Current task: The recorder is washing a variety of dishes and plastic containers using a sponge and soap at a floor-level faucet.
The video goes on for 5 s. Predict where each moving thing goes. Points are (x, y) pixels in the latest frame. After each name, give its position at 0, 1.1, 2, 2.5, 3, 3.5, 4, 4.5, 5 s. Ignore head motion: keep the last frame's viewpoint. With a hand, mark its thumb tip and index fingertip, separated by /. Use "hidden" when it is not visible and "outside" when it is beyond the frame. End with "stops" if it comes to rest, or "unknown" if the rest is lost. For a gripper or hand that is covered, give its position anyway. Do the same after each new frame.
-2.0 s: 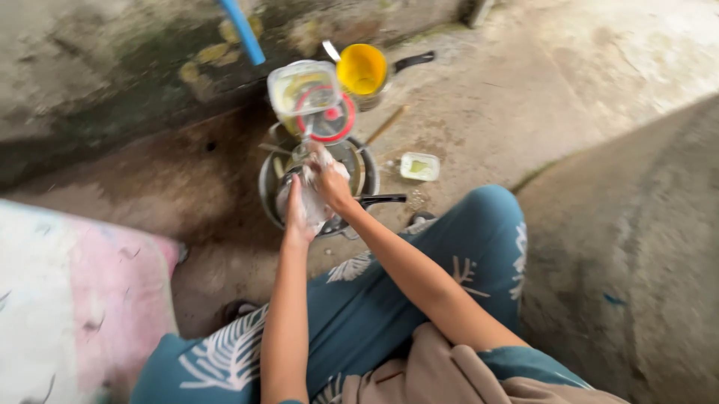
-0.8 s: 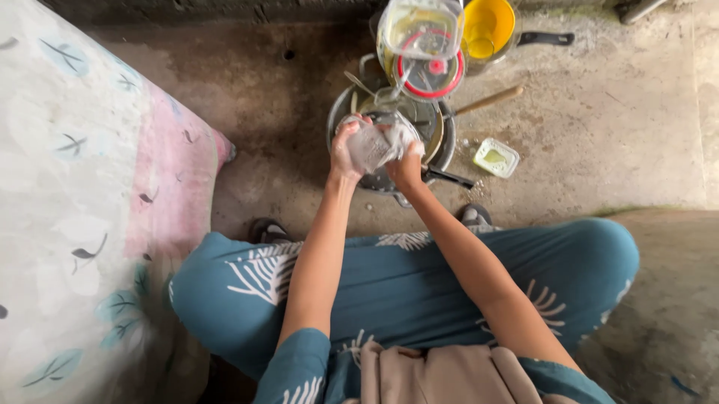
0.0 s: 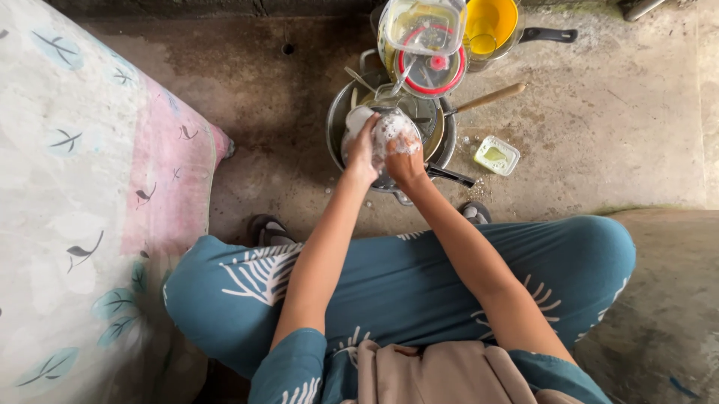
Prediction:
clear drinking glass: (362, 128) (366, 165) (380, 133) (383, 139) (372, 142) (369, 134) (363, 117) (375, 108) (346, 101)
soapy sponge: (394, 130) (374, 130) (410, 125) (408, 135) (395, 134) (387, 151) (385, 139) (395, 139) (411, 131)
left hand: (375, 115)/(382, 119) (379, 175)/(375, 149) (362, 110)/(386, 118) (368, 121)/(369, 116) (363, 118)/(375, 121) (350, 107)/(366, 116) (366, 122)/(375, 110) (383, 130)/(388, 123) (369, 118)/(366, 102)
right hand: (385, 136)/(379, 126) (360, 149)/(349, 136) (387, 129)/(381, 107) (391, 143)/(392, 126) (376, 152)/(377, 120) (383, 169)/(377, 156) (373, 150)/(369, 147) (379, 155)/(373, 140) (376, 149)/(374, 143)

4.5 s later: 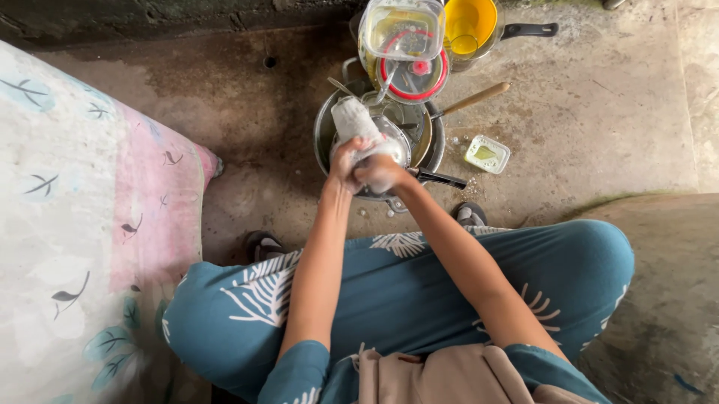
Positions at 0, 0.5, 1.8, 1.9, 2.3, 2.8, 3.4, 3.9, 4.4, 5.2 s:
clear drinking glass: (354, 123) (323, 121) (274, 170) (276, 184) (268, 200) (273, 204) (272, 197) stops
clear drinking glass: (463, 47) (463, 47) (463, 47) (463, 47) (463, 47) (488, 41) outside (366, 118) (307, 175) (314, 159)
soapy sponge: (377, 151) (393, 143) (482, 92) (492, 92) (495, 70) (476, 68) (527, 6) (407, 91) (369, 150) (346, 162)
left hand: (365, 144)/(370, 136) (348, 134)/(344, 118) (291, 172)/(271, 177) (288, 183)/(267, 188) (282, 200)/(251, 198) (287, 204)/(256, 200) (286, 159)/(267, 153) (326, 113)/(362, 127) (300, 128)/(324, 125) (313, 138)/(326, 131)
right hand: (362, 169)/(356, 154) (358, 164)/(356, 157) (467, 69)/(470, 77) (474, 77)/(479, 81) (485, 79)/(487, 63) (474, 67)/(470, 64) (519, 12)/outside (376, 107)/(372, 106) (341, 173)/(336, 141) (331, 192)/(322, 164)

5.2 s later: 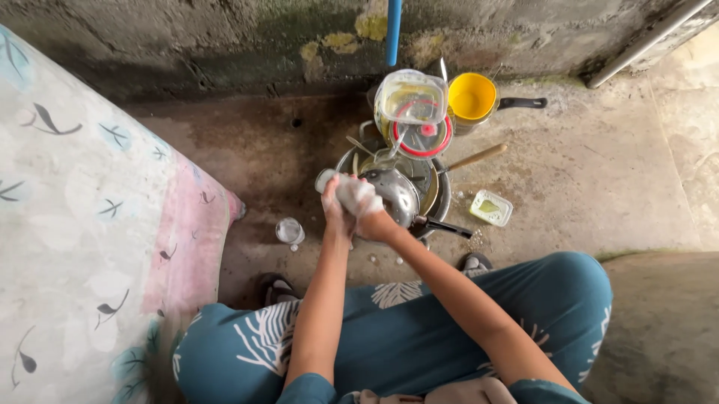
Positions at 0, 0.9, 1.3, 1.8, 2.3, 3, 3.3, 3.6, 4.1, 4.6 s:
clear drinking glass: (336, 185) (345, 178) (360, 172) (363, 162) (354, 167) (369, 170) (387, 170) (362, 174) (369, 185) (365, 197)
soapy sponge: (362, 196) (376, 197) (389, 204) (392, 189) (387, 194) (395, 178) (409, 173) (378, 166) (393, 190) (381, 205)
left hand: (333, 175)/(344, 170) (363, 171)/(359, 172) (366, 187)/(380, 169) (380, 167)/(386, 161) (368, 168)/(379, 169) (373, 169)/(384, 165) (386, 168)/(401, 168) (358, 161)/(378, 167) (364, 165)/(366, 161) (366, 173)/(366, 174)
right hand: (347, 224)/(340, 197) (364, 215)/(361, 205) (377, 190)/(361, 178) (372, 203)/(367, 185) (370, 192)/(370, 180) (392, 158)/(393, 149) (405, 152)/(389, 143) (361, 201)/(347, 165) (377, 191)/(371, 178) (372, 210)/(364, 204)

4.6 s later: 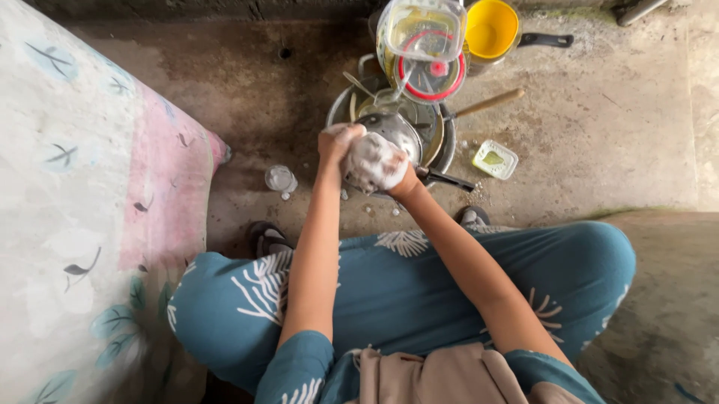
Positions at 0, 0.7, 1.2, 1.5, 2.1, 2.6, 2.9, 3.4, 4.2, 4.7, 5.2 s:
clear drinking glass: (359, 154) (361, 151) (356, 151) (354, 154) (390, 138) (392, 156) (389, 151) (372, 142) (351, 146) (344, 149) (320, 124)
soapy sponge: (376, 163) (386, 155) (377, 162) (390, 143) (411, 113) (407, 119) (408, 121) (396, 116) (389, 139) (382, 141) (368, 136)
left hand: (361, 124)/(360, 125) (358, 131)/(355, 122) (357, 126)/(352, 119) (334, 134)/(336, 118) (402, 156)/(401, 144) (398, 177)/(401, 153) (397, 165)/(403, 155) (370, 125)/(392, 125) (330, 128)/(333, 116) (336, 125)/(339, 116) (343, 129)/(340, 129)
right hand: (366, 168)/(357, 162) (369, 149)/(372, 134) (363, 164)/(356, 148) (372, 154)/(367, 136) (386, 111)/(387, 83) (384, 134)/(377, 120) (397, 116)/(384, 105) (390, 124)/(389, 93) (368, 150)/(367, 127) (364, 150)/(363, 132) (365, 145)/(366, 143)

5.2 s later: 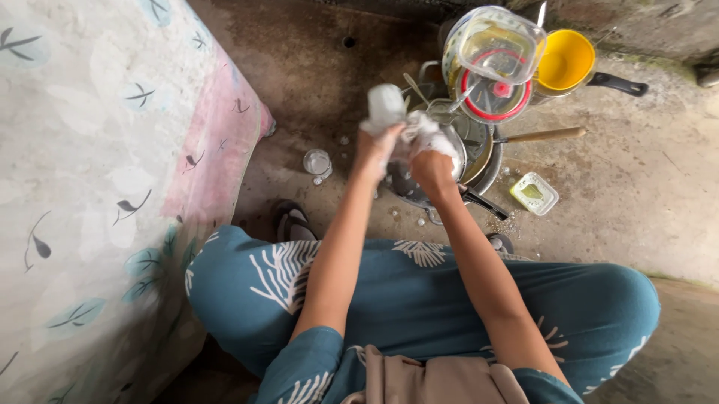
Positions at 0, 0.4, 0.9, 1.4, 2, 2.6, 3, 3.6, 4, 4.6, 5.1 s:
clear drinking glass: (385, 110) (294, 147) (299, 192) stops
soapy sponge: (426, 134) (460, 123) (511, 123) (536, 99) (528, 101) (470, 71) (449, 60) (430, 29) (488, 58) (496, 111) (456, 128)
clear rectangular plastic container: (500, 46) (500, 46) (500, 46) (500, 46) (504, 54) (435, 22) (417, 21) outside (433, 21) (465, 130) (456, 130)
left hand: (406, 121)/(401, 120) (311, 153)/(292, 152) (310, 184)/(288, 185) (319, 188)/(286, 191) (312, 150)/(293, 150) (336, 123)/(321, 119) (338, 117)/(325, 114) (362, 120)/(349, 115) (396, 117)/(386, 107) (427, 123)/(418, 103) (410, 116)/(434, 107)
right hand: (421, 141)/(422, 140) (458, 115)/(445, 112) (497, 111)/(502, 109) (537, 86)/(533, 85) (516, 94)/(518, 91) (455, 62)/(460, 59) (438, 58)/(443, 55) (427, 26)/(425, 8) (471, 58)/(478, 43) (473, 97)/(483, 97) (429, 135)/(425, 122)

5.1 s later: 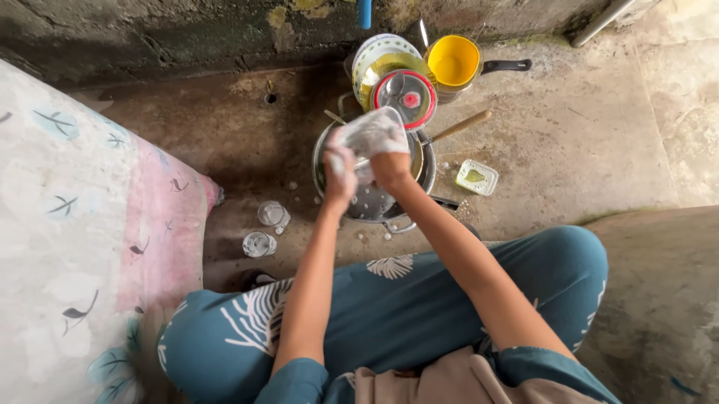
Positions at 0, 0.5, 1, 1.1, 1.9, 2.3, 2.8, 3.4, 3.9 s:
soapy sponge: (384, 139) (385, 130) (393, 151) (404, 143) (399, 151) (421, 140) (371, 167) (385, 162) (426, 140)
clear rectangular plastic container: (368, 140) (371, 130) (380, 129) (382, 117) (381, 151) (388, 145) (363, 151) (368, 145) (396, 148)
left hand: (335, 140)/(356, 126) (366, 146)/(358, 122) (394, 173)/(387, 149) (384, 163)/(366, 133) (389, 169)/(367, 116) (354, 132)/(359, 122) (343, 134)/(354, 127) (364, 142)/(350, 113) (386, 184)/(405, 135)
right hand: (363, 152)/(356, 141) (364, 148)/(367, 118) (392, 136)/(379, 128) (390, 123)/(386, 121) (370, 148)/(369, 142) (409, 122)/(402, 122) (349, 181)/(351, 162) (357, 168)/(356, 155) (405, 125)/(401, 118)

